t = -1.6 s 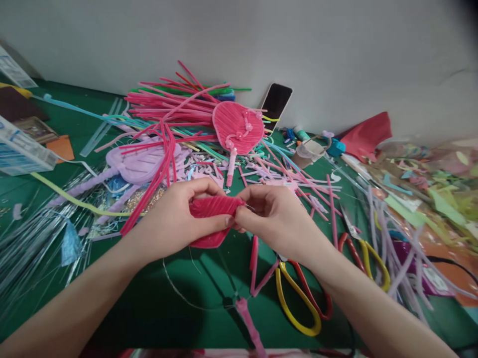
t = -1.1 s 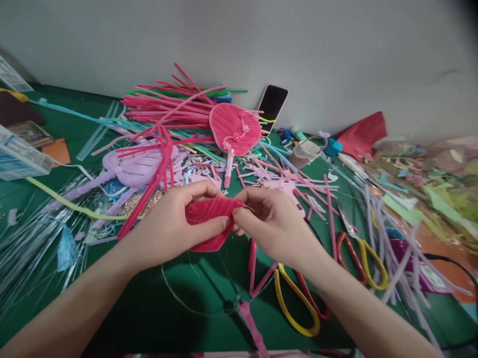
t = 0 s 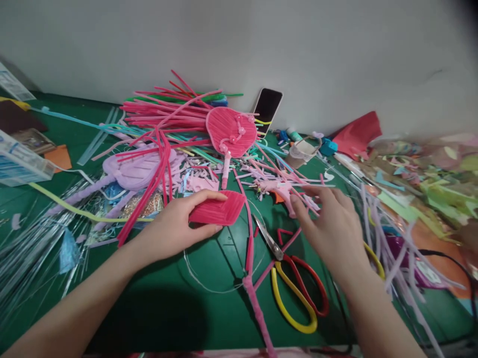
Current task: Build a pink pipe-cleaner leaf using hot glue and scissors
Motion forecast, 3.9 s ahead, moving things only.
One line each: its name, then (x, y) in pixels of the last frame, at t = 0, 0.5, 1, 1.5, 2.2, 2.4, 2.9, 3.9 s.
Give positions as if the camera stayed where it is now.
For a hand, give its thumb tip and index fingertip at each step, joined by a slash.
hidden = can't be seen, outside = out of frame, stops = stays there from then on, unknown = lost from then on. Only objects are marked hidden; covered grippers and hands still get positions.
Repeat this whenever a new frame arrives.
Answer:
pink hot glue gun: (282, 189) (292, 186) (274, 221) (272, 219) (271, 218) (297, 213) (288, 199) (288, 198)
left hand: (223, 225)/(227, 202) (224, 219)/(223, 197) (224, 217)/(221, 198) (223, 217)/(223, 197) (222, 213)/(222, 197) (220, 213)/(221, 198) (224, 221)/(218, 206) (222, 226)/(221, 208)
right hand: (289, 200)/(297, 193) (287, 197)/(300, 193) (271, 235)/(291, 235) (269, 233)/(287, 233) (270, 234)/(288, 233) (287, 229)/(312, 229) (285, 204)/(296, 200) (229, 234)/(255, 223)

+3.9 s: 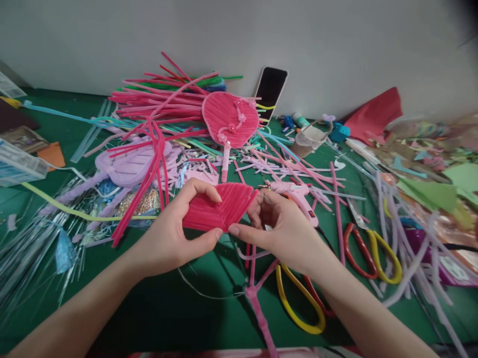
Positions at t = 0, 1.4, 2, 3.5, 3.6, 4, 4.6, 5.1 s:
right hand: (226, 233)/(256, 221) (222, 236)/(238, 198) (220, 238)/(230, 214) unknown

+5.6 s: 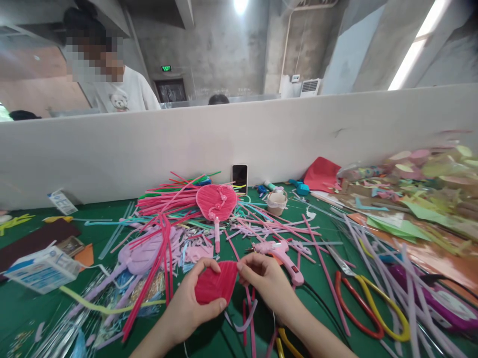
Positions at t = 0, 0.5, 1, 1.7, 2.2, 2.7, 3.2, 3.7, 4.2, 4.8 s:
pink pipe-cleaner leaf on a wire hoop with handle: (217, 282) (217, 281) (218, 279) (196, 296) (177, 303) (201, 276) (213, 286) (217, 289) (217, 291) (220, 283)
left hand: (227, 301)/(216, 274) (230, 299)/(218, 270) (230, 295)/(223, 260) (195, 252)/(199, 289) (182, 246)/(187, 280) (196, 262)/(213, 253) (217, 272)/(221, 263) (221, 275)/(227, 268) (224, 276)/(228, 267) (225, 292)/(225, 300)
right hand: (234, 259)/(237, 271) (237, 258)/(237, 273) (242, 252)/(237, 272) (241, 278)/(214, 295) (221, 288)/(215, 303) (241, 261)/(237, 275) (231, 266)/(234, 276) (229, 270)/(234, 278) (228, 276)/(234, 281) (230, 279)/(238, 286)

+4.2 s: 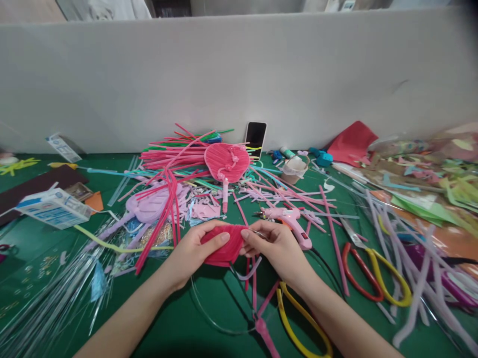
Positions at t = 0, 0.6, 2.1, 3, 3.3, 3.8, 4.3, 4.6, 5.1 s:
pink pipe-cleaner leaf on a wire hoop with handle: (225, 247) (228, 240) (229, 245) (223, 241) (219, 244) (208, 219) (216, 235) (220, 232) (228, 239)
left hand: (233, 234)/(236, 226) (233, 248)/(231, 255) (238, 257)/(234, 259) (230, 241)/(232, 253) (222, 226)/(228, 233) (188, 201)/(206, 210) (206, 235)/(204, 229) (217, 224)/(214, 221) (228, 232)/(228, 222)
right hand: (238, 235)/(243, 239) (241, 238)/(246, 244) (236, 250)/(245, 258) (244, 235)/(246, 251) (251, 224)/(247, 239) (250, 228)/(248, 247) (224, 262)/(231, 291) (257, 217)/(244, 231) (245, 229)/(245, 236)

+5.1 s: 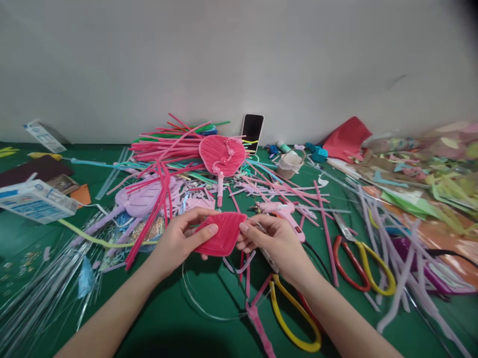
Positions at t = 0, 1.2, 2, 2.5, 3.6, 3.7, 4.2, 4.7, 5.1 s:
pink pipe-cleaner leaf on a wire hoop with handle: (221, 234) (225, 221) (229, 218) (228, 220) (227, 223) (227, 223) (227, 224) (227, 223) (233, 219)
left hand: (221, 227)/(222, 216) (223, 232)/(216, 214) (215, 222)/(216, 207) (222, 237)/(217, 208) (226, 239)/(224, 217) (227, 238)/(224, 218) (228, 242)/(227, 224) (228, 241)/(226, 222) (214, 224)/(211, 214)
right hand: (239, 223)/(239, 230) (240, 219)/(243, 221) (246, 216)/(246, 220) (247, 217)/(247, 221) (246, 220)/(246, 223) (246, 220)/(246, 223) (245, 221)/(245, 223) (246, 220)/(247, 224) (250, 218)/(250, 222)

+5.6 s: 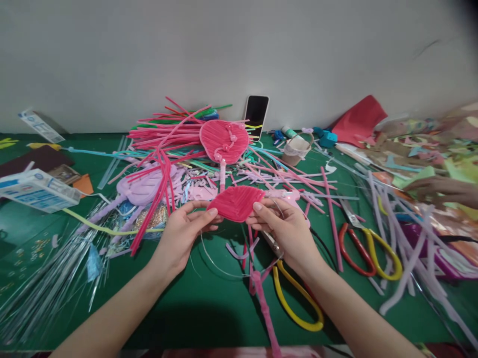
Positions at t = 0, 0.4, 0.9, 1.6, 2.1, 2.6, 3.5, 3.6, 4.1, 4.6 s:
pink pipe-cleaner leaf on a wire hoop with handle: (235, 203) (235, 203) (233, 203) (228, 208) (221, 221) (222, 226) (224, 228) stops
left hand: (221, 209)/(213, 205) (220, 209)/(212, 206) (208, 195)/(221, 204) (227, 208)/(227, 195) (234, 216)/(233, 201) (236, 229)/(235, 209) (240, 227)/(236, 212) (238, 222)/(235, 215) (239, 222)/(235, 215) (239, 228)/(234, 215)
right hand: (252, 203)/(254, 206) (252, 203)/(253, 206) (251, 203)/(253, 207) (246, 206)/(246, 205) (237, 211)/(242, 216) (237, 212)/(238, 218) (244, 207)/(241, 216) (242, 210)/(242, 217) (265, 200)/(264, 207) (285, 207)/(296, 206)

